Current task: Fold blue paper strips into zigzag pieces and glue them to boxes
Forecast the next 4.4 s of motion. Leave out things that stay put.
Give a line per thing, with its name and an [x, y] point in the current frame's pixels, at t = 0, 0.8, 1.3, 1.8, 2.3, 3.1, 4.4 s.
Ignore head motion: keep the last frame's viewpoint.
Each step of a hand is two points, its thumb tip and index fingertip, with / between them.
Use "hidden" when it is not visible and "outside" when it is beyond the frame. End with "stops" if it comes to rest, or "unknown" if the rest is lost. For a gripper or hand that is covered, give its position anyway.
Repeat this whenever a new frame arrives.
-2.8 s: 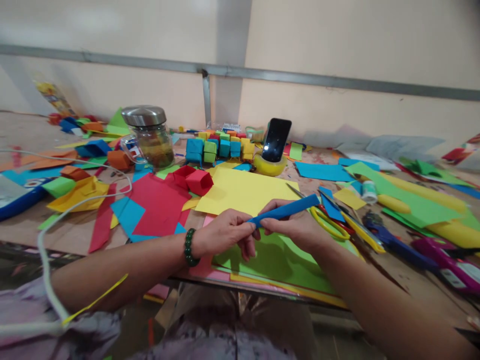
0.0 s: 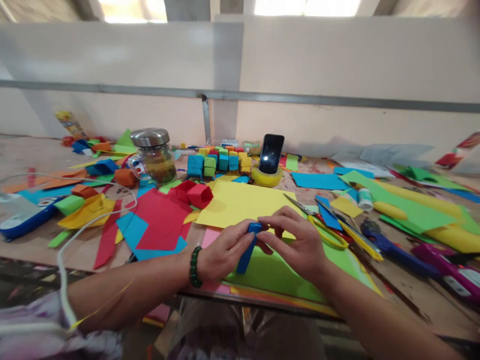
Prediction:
blue paper strip: [248, 248] [245, 270] [240, 217] [253, 207] [280, 221] [283, 227] [276, 218]
left hand: [258, 235]/[269, 236] [268, 248]/[259, 262] [259, 219]/[272, 236] [253, 233]/[261, 219] [254, 233]/[254, 244] [254, 235]/[249, 251] [257, 229]/[254, 244]
right hand: [264, 231]/[259, 220] [260, 243]/[275, 262] [266, 215]/[262, 230] [249, 237]/[258, 237] [256, 227]/[260, 228] [254, 232]/[258, 238] unknown

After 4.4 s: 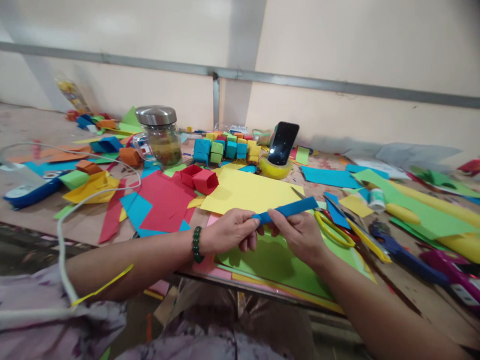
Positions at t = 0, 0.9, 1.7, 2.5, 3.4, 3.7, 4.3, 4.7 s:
blue paper strip: [285, 211] [287, 226] [260, 251] [260, 253] [264, 227] [251, 230] [245, 226] [277, 225]
left hand: [264, 220]/[259, 235] [258, 228]/[258, 240] [257, 227]/[250, 241] [265, 228]/[270, 239] [270, 229]/[267, 246] [268, 220]/[270, 236] [265, 226]/[261, 237] [253, 233]/[256, 237]

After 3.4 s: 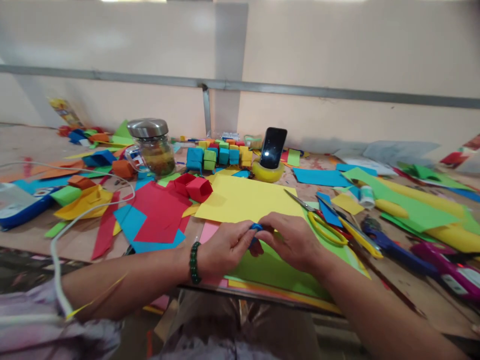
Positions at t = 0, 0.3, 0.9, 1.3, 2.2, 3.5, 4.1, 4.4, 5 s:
blue paper strip: [257, 231] [244, 234] [238, 231] [269, 228] [273, 230] [276, 232] [271, 224] [267, 226] [256, 242]
left hand: [261, 232]/[260, 249] [259, 224]/[262, 239] [258, 230]/[254, 241] [246, 237]/[250, 241] [248, 237]/[248, 245] [254, 231]/[247, 248] [254, 230]/[250, 245] [252, 230]/[249, 243] [251, 227]/[250, 240]
right hand: [259, 233]/[259, 233] [266, 218]/[272, 238] [255, 227]/[260, 217] [253, 231]/[255, 228] [252, 231]/[255, 241] [257, 230]/[255, 233] [259, 227]/[263, 241] [257, 228]/[260, 238] [261, 237]/[253, 228]

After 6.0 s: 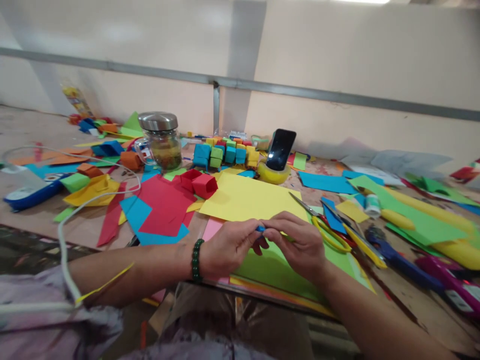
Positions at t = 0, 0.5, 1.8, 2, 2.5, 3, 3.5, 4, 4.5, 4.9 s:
blue paper strip: [260, 230] [259, 227] [268, 219] [267, 222] [269, 229] [259, 225] [265, 224] [264, 221] [253, 207] [255, 207]
left hand: [265, 232]/[267, 244] [261, 230]/[259, 242] [261, 226]/[260, 231] [257, 224]/[254, 235] [256, 229]/[252, 237] [256, 225]/[254, 234] [255, 227]/[257, 230] [252, 229]/[261, 210] [261, 217]/[259, 198] [265, 227]/[258, 192]
right hand: [265, 230]/[257, 226] [261, 231]/[254, 221] [263, 220]/[269, 220] [258, 223]/[263, 222] [258, 227]/[259, 228] [260, 227]/[261, 229] [259, 226]/[256, 227] [258, 220]/[255, 219] [257, 231]/[256, 197] [256, 235]/[257, 197]

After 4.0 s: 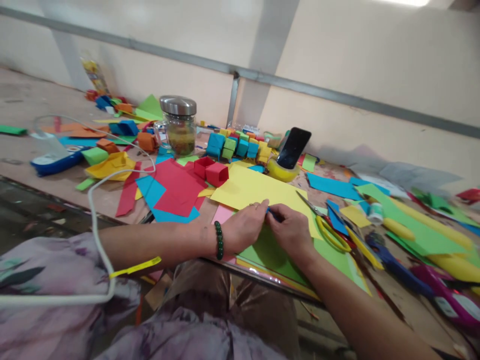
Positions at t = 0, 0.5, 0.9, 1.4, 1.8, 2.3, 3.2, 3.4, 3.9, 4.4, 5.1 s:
blue paper strip: [273, 213] [265, 199] [268, 197] [267, 214] [275, 212] [272, 221] [273, 203] [273, 211] [272, 211] [275, 215] [269, 222]
left hand: [260, 219]/[270, 203] [272, 208]/[270, 191] [276, 217]/[271, 185] [269, 211]/[272, 183] [275, 223]/[283, 208] [274, 227]/[266, 237] [269, 211]/[267, 225] [265, 218]/[262, 224] [266, 215]/[263, 220] [266, 220]/[259, 225] [264, 226]/[255, 231]
right hand: [268, 211]/[263, 211] [266, 221]/[269, 189] [268, 222]/[271, 189] [272, 213]/[271, 200] [280, 213]/[276, 212] [274, 221]/[276, 229] [268, 215]/[270, 230] [268, 216]/[272, 211] [274, 213]/[273, 211] [274, 216]/[270, 217] [271, 223]/[270, 228]

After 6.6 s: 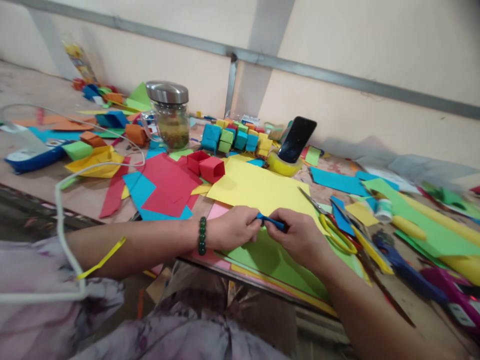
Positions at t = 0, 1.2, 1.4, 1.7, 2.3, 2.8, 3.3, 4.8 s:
blue paper strip: [271, 221] [266, 204] [266, 199] [272, 212] [271, 217] [261, 203] [267, 220] [265, 217]
left hand: [259, 223]/[253, 235] [275, 215]/[280, 213] [271, 201]/[282, 201] [273, 215]/[282, 219] [269, 220]/[263, 223] [276, 209]/[283, 202] [268, 225]/[263, 232] [259, 222]/[257, 229]
right hand: [269, 222]/[270, 228] [265, 227]/[265, 207] [267, 230]/[263, 207] [274, 219]/[275, 200] [270, 220]/[272, 219] [267, 214]/[263, 212] [270, 216]/[269, 215] [266, 220]/[267, 229]

